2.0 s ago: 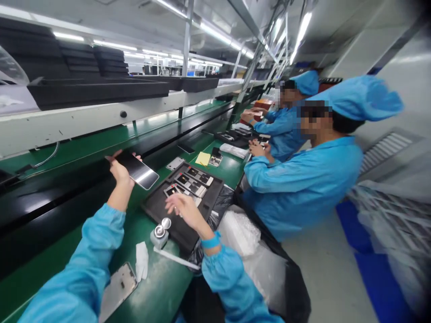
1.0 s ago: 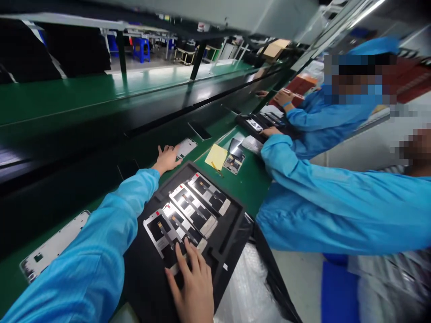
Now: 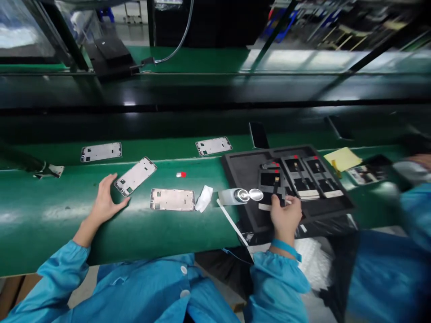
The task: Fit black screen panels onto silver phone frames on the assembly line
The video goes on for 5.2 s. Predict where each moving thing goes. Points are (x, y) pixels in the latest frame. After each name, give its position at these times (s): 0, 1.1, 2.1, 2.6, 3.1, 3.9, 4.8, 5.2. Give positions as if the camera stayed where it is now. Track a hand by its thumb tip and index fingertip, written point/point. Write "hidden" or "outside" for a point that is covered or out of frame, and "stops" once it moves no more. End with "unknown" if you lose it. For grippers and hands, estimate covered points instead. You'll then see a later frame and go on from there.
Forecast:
silver phone frame: (172, 199) (176, 193) (132, 150) (133, 171) (131, 159) (128, 143) (137, 152) (139, 151)
silver phone frame: (135, 176) (108, 170) stops
black screen panel: (270, 188) (185, 146) (138, 111) (176, 145) (166, 147) (148, 152) (146, 153) (143, 146)
left hand: (131, 198)/(119, 177) (175, 157)/(208, 163) (106, 110)/(149, 110) (108, 124)/(168, 127) (95, 115)/(138, 100) (107, 126)/(128, 108) (135, 145)/(144, 124) (140, 144)/(145, 122)

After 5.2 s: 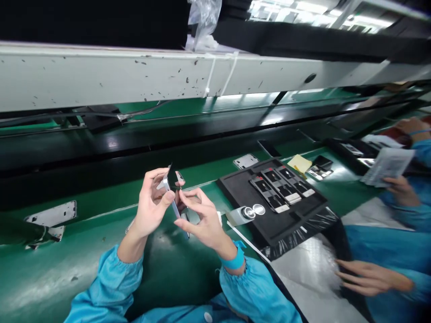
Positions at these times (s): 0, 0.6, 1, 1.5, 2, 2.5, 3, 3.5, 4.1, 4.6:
silver phone frame: (171, 197) (169, 202) (188, 229) (175, 206) (157, 202) (166, 201) (222, 153) (232, 152) (240, 151) (240, 151)
silver phone frame: (246, 161) (246, 161) (246, 161) (246, 161) (246, 161) (246, 161) (246, 161) (246, 161) (319, 130) (348, 115)
black screen panel: (176, 193) (170, 201) (188, 229) (175, 206) (157, 202) (166, 201) (222, 153) (232, 152) (240, 151) (240, 151)
left hand: (175, 192)/(168, 171) (154, 178)/(166, 166) (174, 186)/(198, 194) (151, 168)/(168, 172) (134, 163)/(150, 166) (129, 168)/(148, 168) (205, 123)/(213, 128) unknown
right hand: (173, 224)/(173, 193) (179, 217)/(175, 192) (207, 189)/(204, 217) (191, 200)/(181, 214) (187, 223)/(195, 250) (174, 240)/(173, 256) (271, 195)/(254, 196) (269, 200)/(266, 192) (270, 208)/(267, 198) (269, 212)/(268, 196)

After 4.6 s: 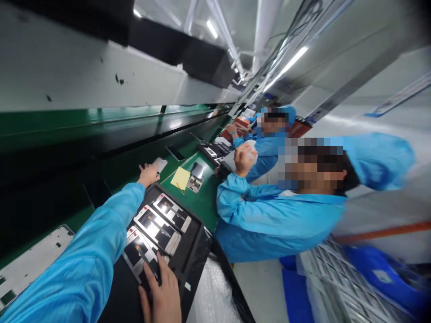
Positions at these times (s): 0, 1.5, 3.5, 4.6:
black screen panel: (140, 257) outside hidden hidden
right hand: (147, 284)/(142, 261) outside unknown

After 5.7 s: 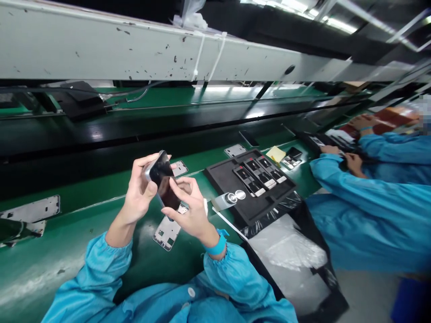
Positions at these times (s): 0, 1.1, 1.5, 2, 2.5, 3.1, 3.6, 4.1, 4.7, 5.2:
silver phone frame: (160, 182) (157, 192) (162, 186) (238, 135) (235, 139) stops
silver phone frame: (168, 230) (168, 230) (168, 230) (168, 230) (168, 230) (168, 230) (168, 230) (168, 230) (168, 230) (164, 213)
silver phone frame: (234, 151) (234, 151) (234, 151) (234, 151) (234, 151) (274, 134) (264, 129) (170, 185) (147, 212) (147, 212)
black screen panel: (166, 182) (157, 192) (162, 186) (238, 135) (235, 139) stops
left hand: (153, 184)/(159, 158) (137, 156)/(147, 153) (129, 154)/(142, 154) (198, 111)/(215, 113) unknown
right hand: (160, 210)/(163, 181) (182, 220)/(187, 239) (164, 214)/(169, 232) (244, 177)/(229, 176) (245, 186)/(245, 182) (249, 191)/(254, 184) (251, 190)/(256, 184) (247, 192)/(255, 186) (250, 189)/(258, 187) (249, 202)/(258, 193)

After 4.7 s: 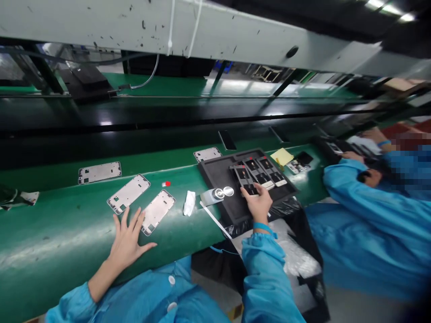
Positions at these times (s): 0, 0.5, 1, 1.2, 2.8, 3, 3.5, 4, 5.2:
silver phone frame: (157, 212) (145, 196) (167, 206) (164, 206) (139, 177) (140, 174) (137, 172) (142, 177) (146, 181)
black screen panel: (245, 180) (240, 177) (182, 172) (180, 169) hidden (169, 192) (163, 189) (151, 176) (146, 181)
left hand: (152, 237)/(143, 209) (137, 183)/(142, 167) (170, 172)/(191, 172) (169, 181)/(188, 170) (98, 137)/(135, 130) (96, 133)/(128, 126) (96, 140)/(123, 136) (125, 155)/(133, 147) (116, 136)/(140, 139)
right hand: (242, 186)/(252, 185) (232, 196)/(245, 188) (192, 200)/(197, 177) (191, 179)/(190, 160) unknown

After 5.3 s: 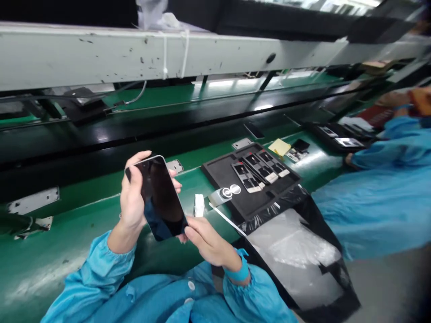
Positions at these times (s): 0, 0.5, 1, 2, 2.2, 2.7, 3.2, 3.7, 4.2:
silver phone frame: (159, 197) (168, 196) (180, 179) (211, 140) (220, 142) stops
silver phone frame: (242, 144) (242, 144) (242, 144) (242, 144) (242, 144) (254, 139) (249, 128) (173, 213) (167, 224)
black screen panel: (159, 197) (168, 196) (180, 179) (211, 140) (220, 142) stops
left hand: (132, 159)/(148, 153) (162, 167)/(158, 154) (162, 143)/(168, 142) (224, 125)/(218, 120) (229, 135)/(224, 123) (258, 139)/(258, 128) (251, 130)/(248, 117) (174, 226)/(166, 210) (140, 225)/(121, 206)
right hand: (184, 227)/(183, 244) (190, 239)/(191, 254) (189, 223)/(181, 240) (245, 185)/(246, 179) (245, 188)/(245, 182) (247, 192)/(246, 184) (250, 191)/(249, 185) (243, 189)/(259, 185) unknown

